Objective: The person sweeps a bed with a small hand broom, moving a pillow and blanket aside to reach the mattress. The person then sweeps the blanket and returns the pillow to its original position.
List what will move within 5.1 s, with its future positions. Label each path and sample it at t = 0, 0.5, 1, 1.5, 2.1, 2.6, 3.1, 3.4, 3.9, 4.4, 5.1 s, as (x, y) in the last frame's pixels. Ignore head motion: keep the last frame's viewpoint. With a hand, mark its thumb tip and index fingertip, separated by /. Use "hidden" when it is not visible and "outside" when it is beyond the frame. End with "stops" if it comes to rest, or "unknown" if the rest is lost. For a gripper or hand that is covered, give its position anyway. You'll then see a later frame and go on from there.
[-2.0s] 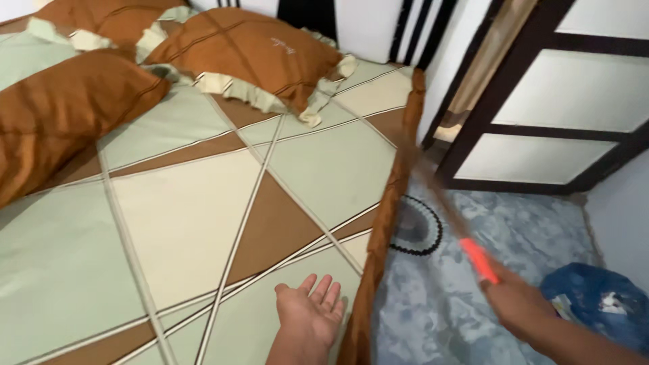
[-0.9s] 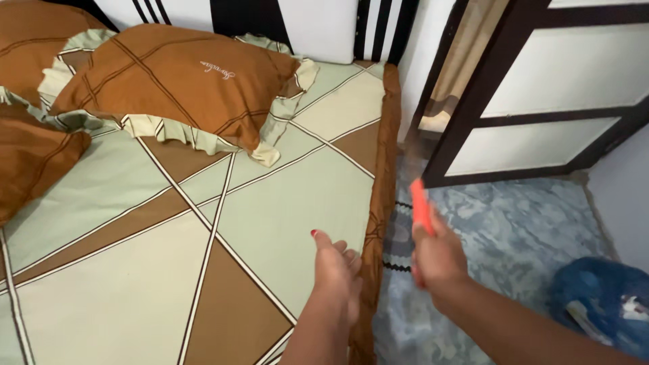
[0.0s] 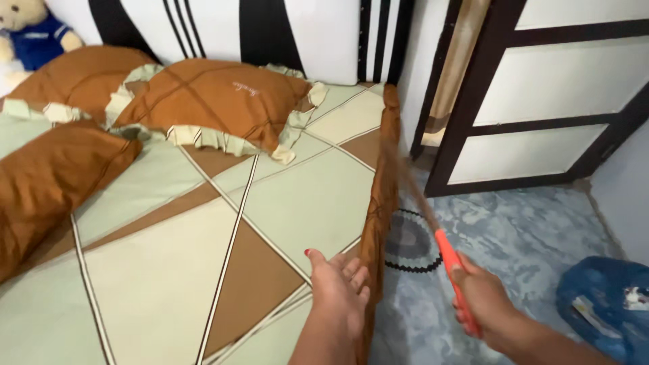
stick hand broom with red handle: (426, 211) (424, 264) outside outside hidden hidden hidden hidden hidden hidden hidden
left hand: (309, 253)/(343, 258) (272, 320)/(316, 315) outside outside outside unknown
right hand: (453, 269)/(457, 250) (465, 339)/(457, 310) outside outside unknown

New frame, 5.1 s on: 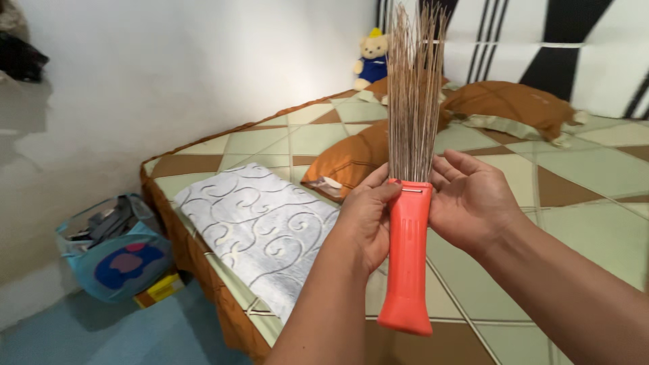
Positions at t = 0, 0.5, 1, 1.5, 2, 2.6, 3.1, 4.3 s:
stick hand broom with red handle: (411, 164) (238, 127) (113, 121) (81, 109) (90, 87) (109, 83) (109, 96) (67, 96)
left hand: (397, 183)/(403, 161) (272, 154)/(283, 139) (171, 155)/(190, 144) (125, 142)/(142, 136) (124, 118)/(138, 115) (141, 116)/(150, 117) (137, 122)/(139, 123) (109, 117)/(109, 106)
right hand: (450, 153)/(420, 151) (308, 130)/(296, 131) (212, 127)/(202, 129) (164, 123)/(156, 127) (151, 102)/(144, 106) (151, 100)/(150, 103) (137, 124)/(140, 130) (105, 106)/(123, 106)

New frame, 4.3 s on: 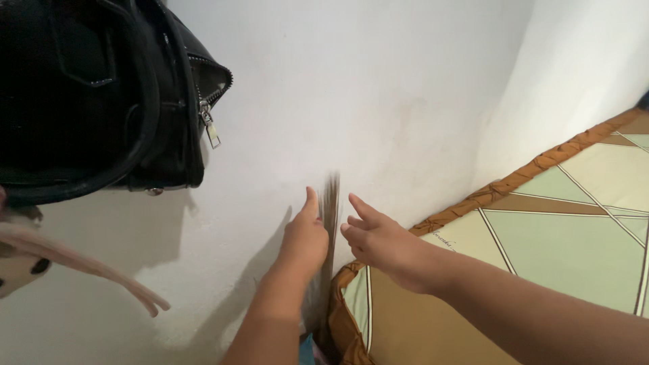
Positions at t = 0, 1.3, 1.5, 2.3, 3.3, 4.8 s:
left hand: (317, 222)/(308, 188) (375, 245)/(363, 222) (426, 265)/(413, 238) outside outside outside
right hand: (347, 228)/(356, 202) (412, 255)/(411, 236) (479, 277)/(479, 259) outside unknown

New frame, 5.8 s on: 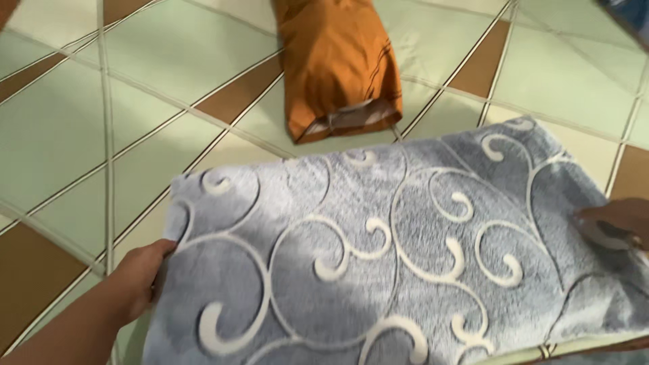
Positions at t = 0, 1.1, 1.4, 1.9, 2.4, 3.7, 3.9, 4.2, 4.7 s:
folded grey blanket with white swirls: (390, 253) (389, 214) (392, 217) (374, 224) stops
long orange-brown bolster pillow: (338, 59) (338, 59) (338, 59) (338, 59) (314, 69) (312, 70) (317, 66) stops
left hand: (172, 243)/(175, 260) (180, 186)/(184, 191) (169, 204)/(171, 214) (291, 128)/(326, 144) (294, 120)/(307, 127) (323, 121)/(320, 121) (319, 121)/(318, 120) (330, 124)/(325, 124) (311, 113)/(313, 123)
right hand: (579, 227)/(563, 216) (506, 107)/(514, 126) (501, 108)/(508, 118) (363, 109)/(354, 121) (347, 76)/(347, 86) (333, 115)/(331, 116) (327, 119)/(319, 118) (333, 82)/(327, 107) (336, 97)/(335, 114)

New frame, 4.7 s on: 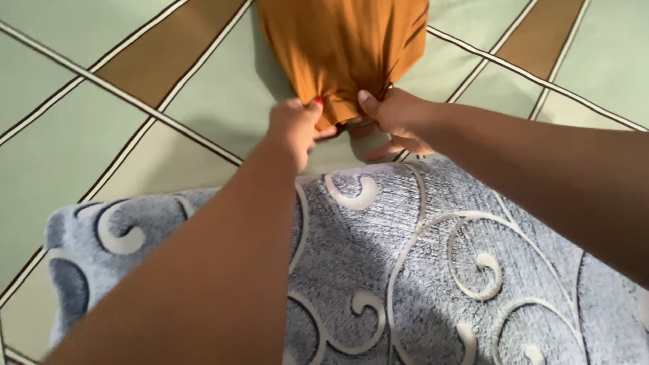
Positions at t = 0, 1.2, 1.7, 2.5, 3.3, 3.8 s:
long orange-brown bolster pillow: (343, 46) (322, 36) outside stops
left hand: (321, 101)/(322, 114) (300, 103)/(312, 108) (276, 102)/(300, 111) unknown
right hand: (361, 91)/(355, 111) (348, 116)/(352, 100) (500, 124)/(468, 118) unknown

